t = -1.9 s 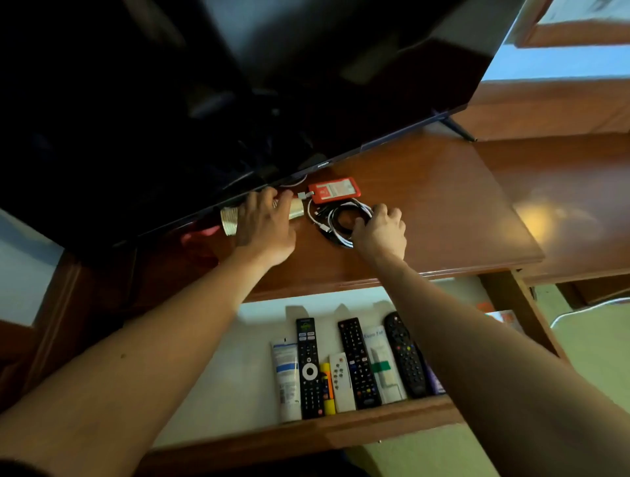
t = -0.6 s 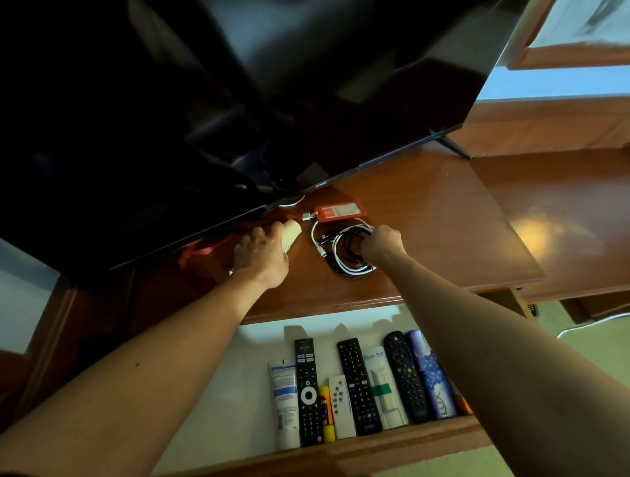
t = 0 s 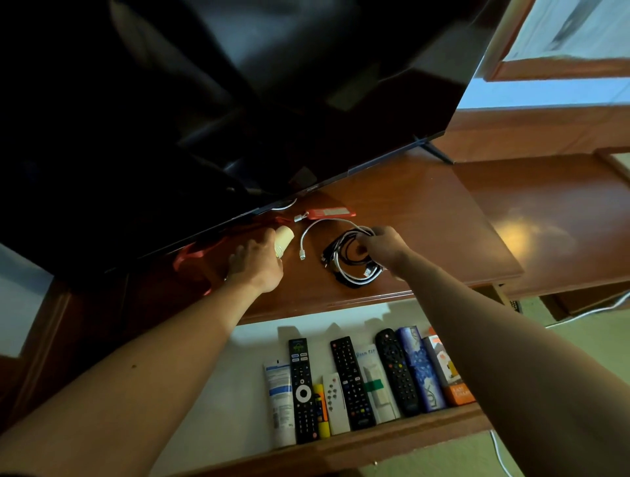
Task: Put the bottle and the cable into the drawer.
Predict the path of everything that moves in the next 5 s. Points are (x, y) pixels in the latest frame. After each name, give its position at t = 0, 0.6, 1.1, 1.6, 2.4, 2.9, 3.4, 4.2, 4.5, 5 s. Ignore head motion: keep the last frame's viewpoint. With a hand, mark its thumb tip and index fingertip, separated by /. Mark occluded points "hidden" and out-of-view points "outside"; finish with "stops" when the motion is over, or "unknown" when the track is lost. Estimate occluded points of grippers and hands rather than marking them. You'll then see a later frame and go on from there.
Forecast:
sleeve of stacked beige paper cups (bottle-like): (264, 259) (244, 300) (174, 381) (174, 401) (182, 404) (178, 409) (188, 415) stops
coiled black and white cables: (351, 257) (340, 294) (277, 357) (258, 398) (248, 387) (237, 399) (242, 416) (243, 414) stops
left hand: (279, 261)/(271, 235) (264, 295)/(248, 269) (198, 365)/(174, 343) (195, 385)/(179, 364) (202, 386)/(177, 370) (191, 393)/(179, 377) (199, 401)/(185, 378) (200, 411)/(184, 383) (201, 414)/(183, 383) (202, 407)/(185, 379)
right hand: (359, 237)/(358, 247) (351, 277)/(342, 275) (278, 341)/(277, 349) (246, 379)/(242, 384) (232, 373)/(239, 358) (252, 381)/(235, 367) (256, 394)/(253, 385) (257, 404)/(245, 386) (256, 406)/(246, 386) (253, 400)/(251, 383)

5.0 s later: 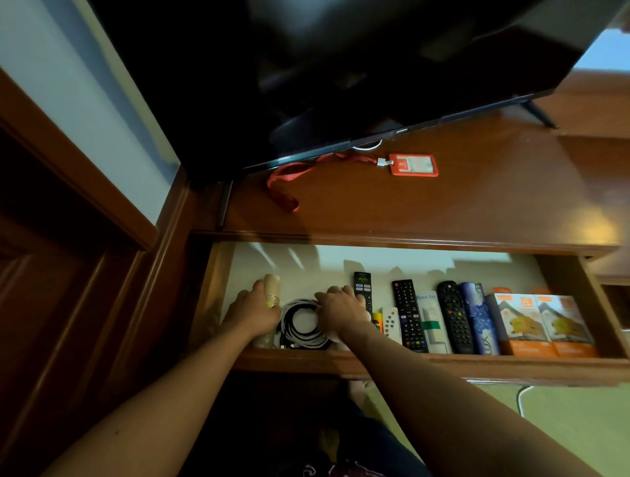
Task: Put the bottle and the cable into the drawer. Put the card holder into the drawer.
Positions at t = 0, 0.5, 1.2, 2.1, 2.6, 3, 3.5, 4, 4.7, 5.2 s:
red card holder with lanyard: (413, 165) (413, 165) (408, 165) (410, 186) (431, 177) (440, 215) (462, 186) (457, 186) (456, 229) (451, 253)
left hand: (279, 305)/(265, 282) (378, 232)/(368, 212) (380, 169)/(384, 145) (374, 173)/(378, 179) (417, 202)/(414, 211) (426, 179)/(434, 180) (457, 211)/(452, 228) (430, 202)/(443, 201) (455, 224)/(453, 221) (454, 242)/(449, 226)
right hand: (322, 310)/(319, 299) (403, 244)/(393, 234) (413, 175)/(416, 142) (427, 186)/(414, 185) (450, 175)/(449, 153) (463, 208)/(453, 196) (479, 177)/(481, 164) (484, 184)/(477, 173) (469, 217)/(463, 204) (460, 260)/(453, 241)

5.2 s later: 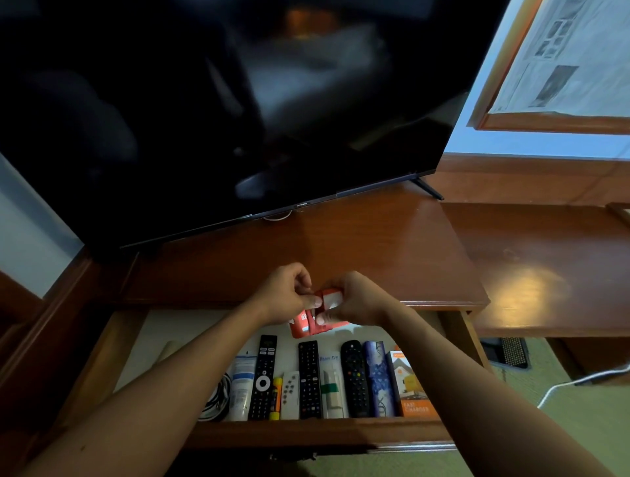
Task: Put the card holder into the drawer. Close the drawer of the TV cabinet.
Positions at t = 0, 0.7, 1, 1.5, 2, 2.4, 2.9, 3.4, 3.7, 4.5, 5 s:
red card holder with lanyard: (318, 313) (312, 317) (290, 328) (233, 332) (215, 331) (206, 330) (201, 330) (200, 338) (199, 344) stops
left hand: (316, 302)/(309, 288) (292, 286)/(289, 282) (246, 299)/(239, 276) (217, 296)/(217, 268) (208, 283)/(203, 259) (207, 284)/(202, 260) (207, 284)/(203, 261) (207, 285)/(203, 261) (207, 285)/(203, 262) (208, 283)/(203, 262) (235, 346)/(239, 325)
right hand: (321, 319)/(321, 301) (316, 322)/(315, 316) (294, 327)/(293, 317) (246, 334)/(248, 325) (231, 335)/(230, 323) (223, 331)/(225, 326) (217, 328)/(214, 316) (214, 338)/(212, 324) (212, 343)/(211, 336) (244, 335)/(258, 324) (310, 363)/(312, 352)

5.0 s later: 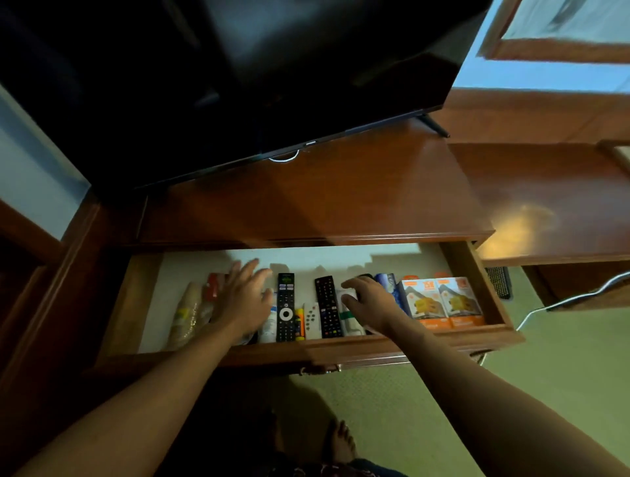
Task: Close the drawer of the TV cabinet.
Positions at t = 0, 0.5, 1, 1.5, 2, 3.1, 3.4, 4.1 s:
wooden drawer with metal handle: (305, 305) (325, 311) (320, 307) (319, 294) (314, 274) (314, 265) stops
left hand: (270, 287)/(269, 269) (305, 374)/(293, 342) (300, 367)/(293, 338) (296, 329)/(277, 281) (296, 297)/(275, 223) (291, 269)/(270, 229) (289, 268)/(269, 231) (287, 261)/(271, 231)
right hand: (342, 298)/(341, 289) (382, 375)/(376, 339) (378, 362)/(377, 339) (366, 325)/(378, 282) (357, 294)/(371, 228) (352, 267)/(366, 230) (352, 265)/(368, 232) (352, 258)/(370, 233)

